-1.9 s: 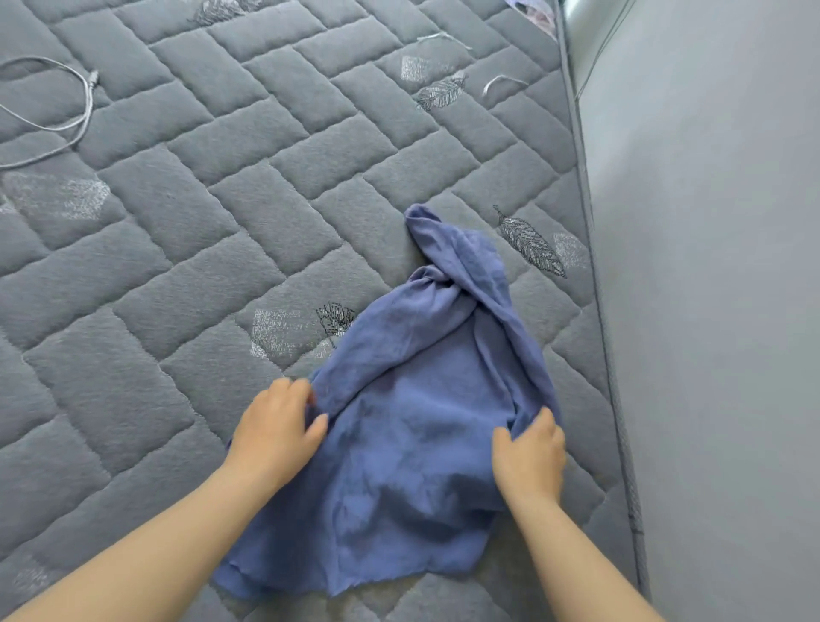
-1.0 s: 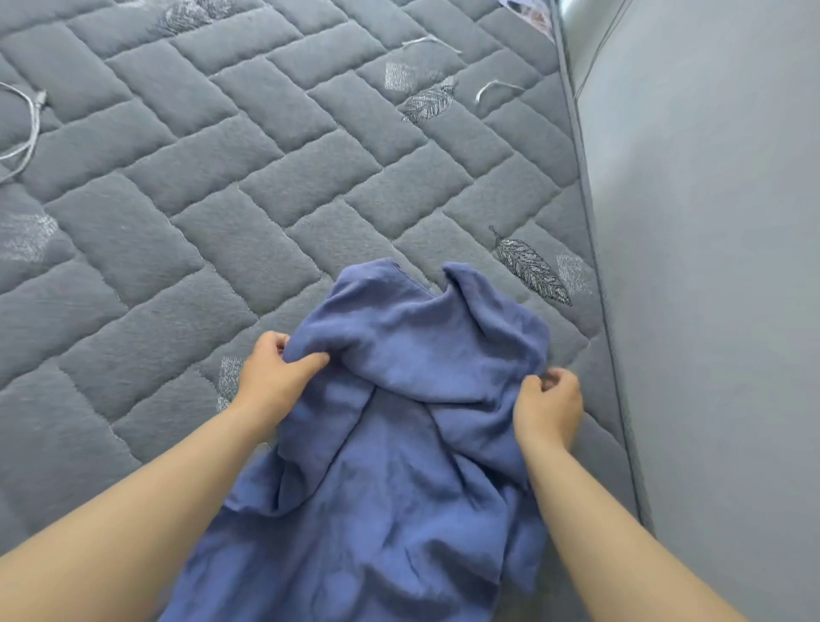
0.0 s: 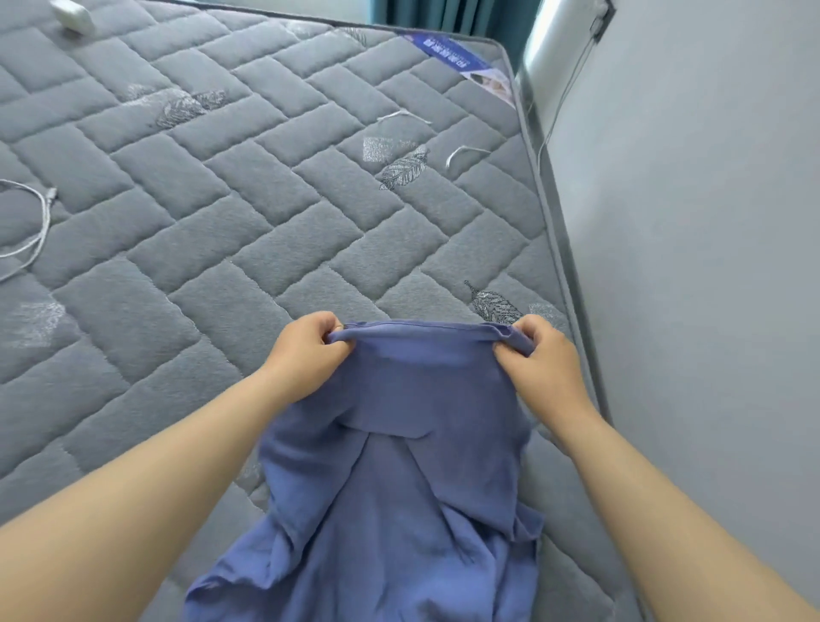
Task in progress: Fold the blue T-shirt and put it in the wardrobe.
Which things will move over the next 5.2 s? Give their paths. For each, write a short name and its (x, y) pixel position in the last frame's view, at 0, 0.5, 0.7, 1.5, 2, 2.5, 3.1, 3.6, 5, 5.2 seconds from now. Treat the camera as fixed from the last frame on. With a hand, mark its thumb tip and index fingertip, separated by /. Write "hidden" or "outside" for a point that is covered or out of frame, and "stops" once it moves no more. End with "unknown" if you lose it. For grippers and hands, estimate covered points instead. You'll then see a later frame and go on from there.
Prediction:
blue T-shirt with leaf print: (395, 481) outside hidden hidden hidden hidden hidden hidden hidden hidden
left hand: (345, 337)/(330, 345) (275, 84)/(214, 79) unknown
right hand: (502, 344)/(517, 354) outside unknown

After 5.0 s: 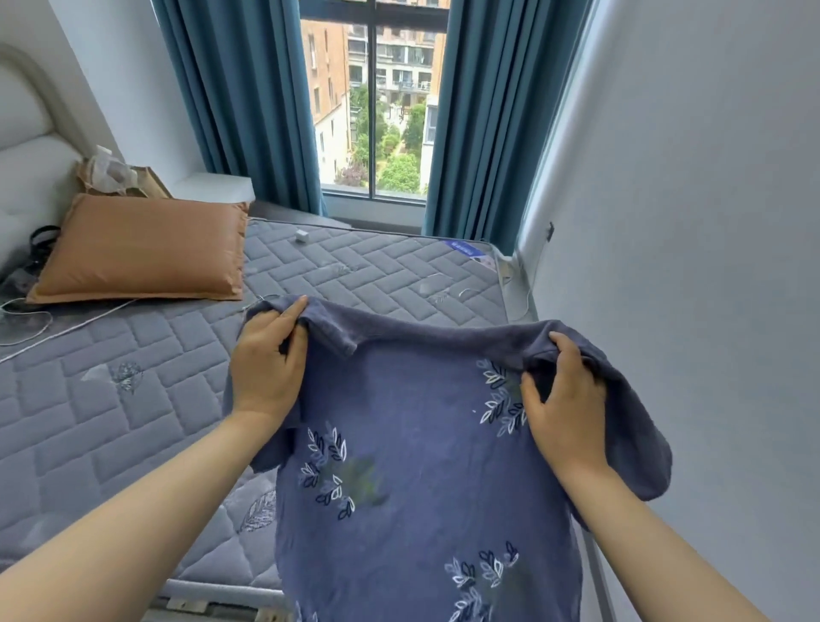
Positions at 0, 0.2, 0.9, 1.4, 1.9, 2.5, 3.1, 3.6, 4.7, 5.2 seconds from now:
blue T-shirt with leaf print: (423, 494) (430, 446) (440, 445) (444, 425) (444, 420) (440, 406) (437, 407) (435, 405) (438, 413) (443, 428)
left hand: (295, 324)/(299, 297) (349, 329)/(351, 313) (395, 364)/(391, 350) (399, 355)/(390, 334) (369, 371)/(359, 374) (371, 385)/(356, 382) (365, 392)/(355, 385) (366, 389)/(356, 384) (390, 383)/(389, 383) (429, 386)/(430, 387)
right hand: (526, 379)/(553, 340) (496, 363)/(513, 337) (467, 387)/(480, 366) (463, 358)/(477, 336) (403, 366)/(402, 367) (388, 348)/(383, 335) (355, 365)/(365, 359) (364, 354)/(361, 351) (434, 373)/(433, 372) (472, 383)/(471, 380)

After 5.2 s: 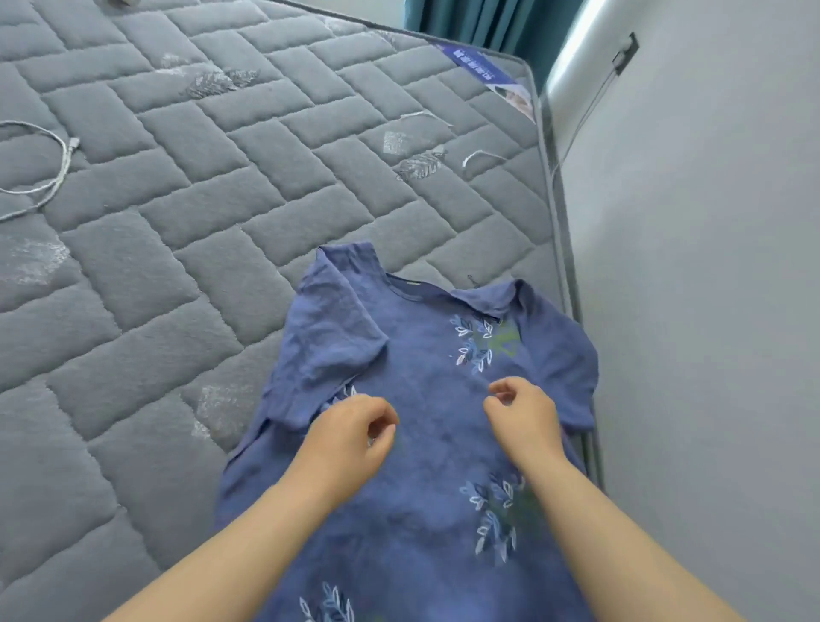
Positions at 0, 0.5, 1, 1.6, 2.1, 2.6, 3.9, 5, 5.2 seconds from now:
blue T-shirt with leaf print: (416, 475) (416, 475) (400, 489) (410, 456) (412, 456) (420, 470) (408, 469) (431, 506) (444, 581)
left hand: (390, 425)/(393, 426) (559, 402)/(556, 398) (527, 340)/(521, 338) (546, 328)/(541, 316) (592, 417)/(583, 395) (575, 404)/(585, 404) (362, 314)/(369, 302) (336, 355)/(326, 360) (328, 587)/(311, 592)
right hand: (496, 402)/(491, 389) (664, 423)/(649, 412) (584, 344)/(585, 328) (601, 327)/(612, 339) (607, 313)/(627, 329) (578, 294)/(607, 306) (501, 304)/(510, 261) (573, 397)/(580, 393) (628, 588)/(636, 592)

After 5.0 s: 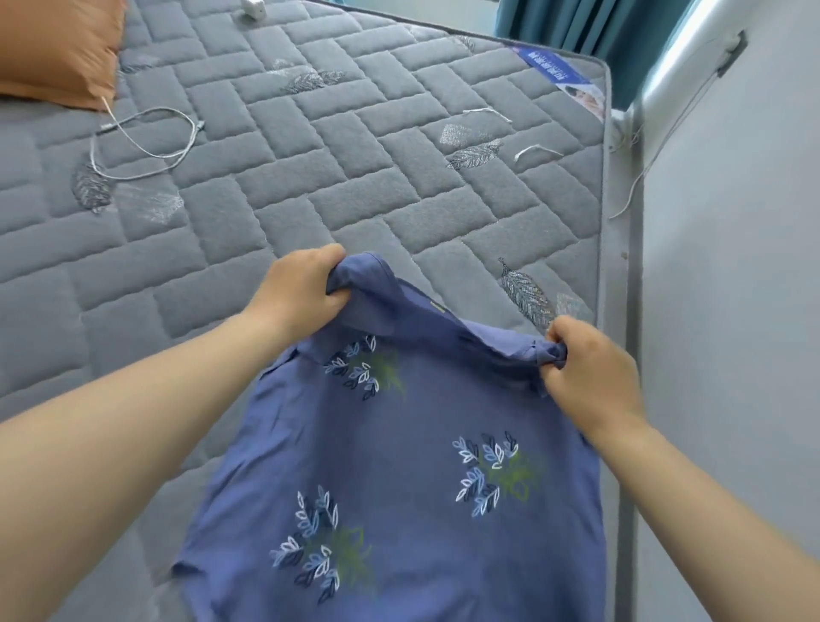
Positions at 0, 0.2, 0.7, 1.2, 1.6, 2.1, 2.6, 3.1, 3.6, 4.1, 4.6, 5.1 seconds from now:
blue T-shirt with leaf print: (416, 449) (399, 544) (390, 546) (391, 543) (340, 573) (332, 575) (431, 608) (502, 579) (507, 570) (504, 576) outside hidden
left hand: (339, 281)/(326, 279) (290, 443)/(274, 438) outside (242, 585)/(208, 559) (248, 570)/(185, 568) (218, 581)/(178, 612) outside outside (458, 561)/(417, 542) (459, 526)/(435, 540) (497, 605)/(516, 591) unknown
right hand: (554, 358)/(556, 351) (568, 536)/(566, 532) outside (416, 602)/(413, 594) (274, 409)/(284, 387) (271, 387)/(265, 391) (382, 381)/(410, 398) (602, 448)/(574, 422) (574, 506)/(594, 504) (559, 527)/(572, 524) (657, 557)/(663, 578) unknown

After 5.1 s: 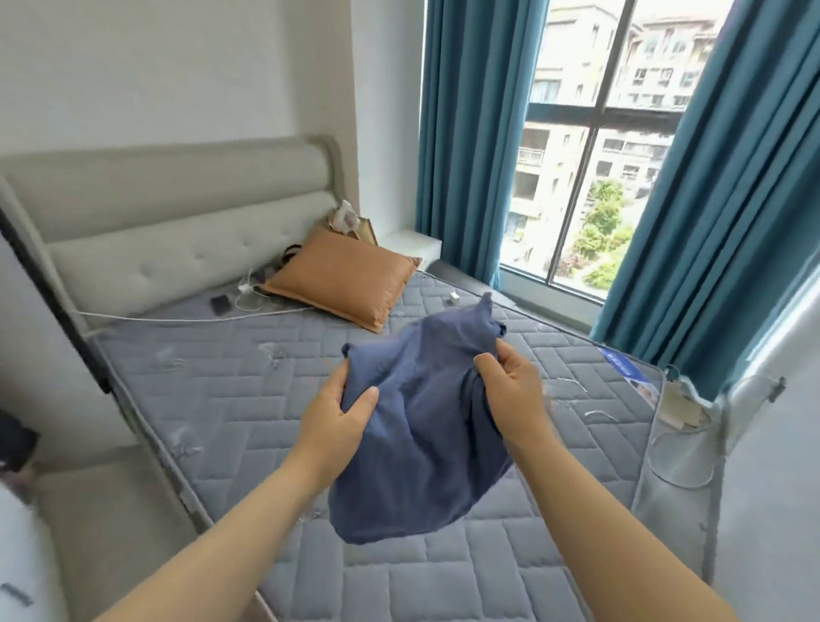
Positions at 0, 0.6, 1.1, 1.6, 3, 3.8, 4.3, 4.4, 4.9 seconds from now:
blue T-shirt with leaf print: (420, 426) outside outside outside outside outside outside outside outside
left hand: (377, 387)/(378, 363) outside outside outside outside outside outside outside outside
right hand: (480, 362)/(474, 370) (30, 109)/(44, 132) outside outside outside outside outside outside outside

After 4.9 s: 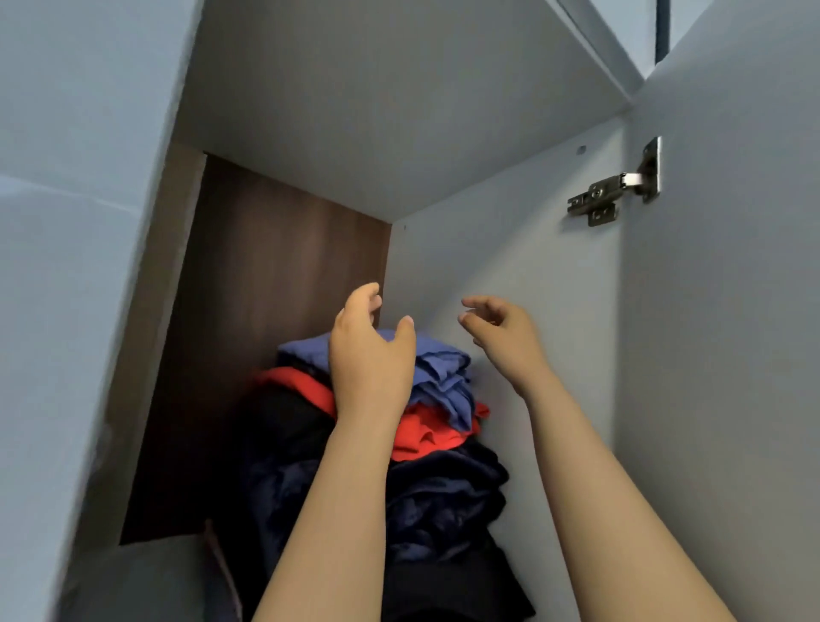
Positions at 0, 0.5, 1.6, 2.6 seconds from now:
white wardrobe door: (730, 398) (730, 398) outside outside
left hand: (402, 316)/(373, 284) (468, 447)/(432, 360) unknown
right hand: (464, 318)/(462, 306) (671, 452)/(656, 396) unknown

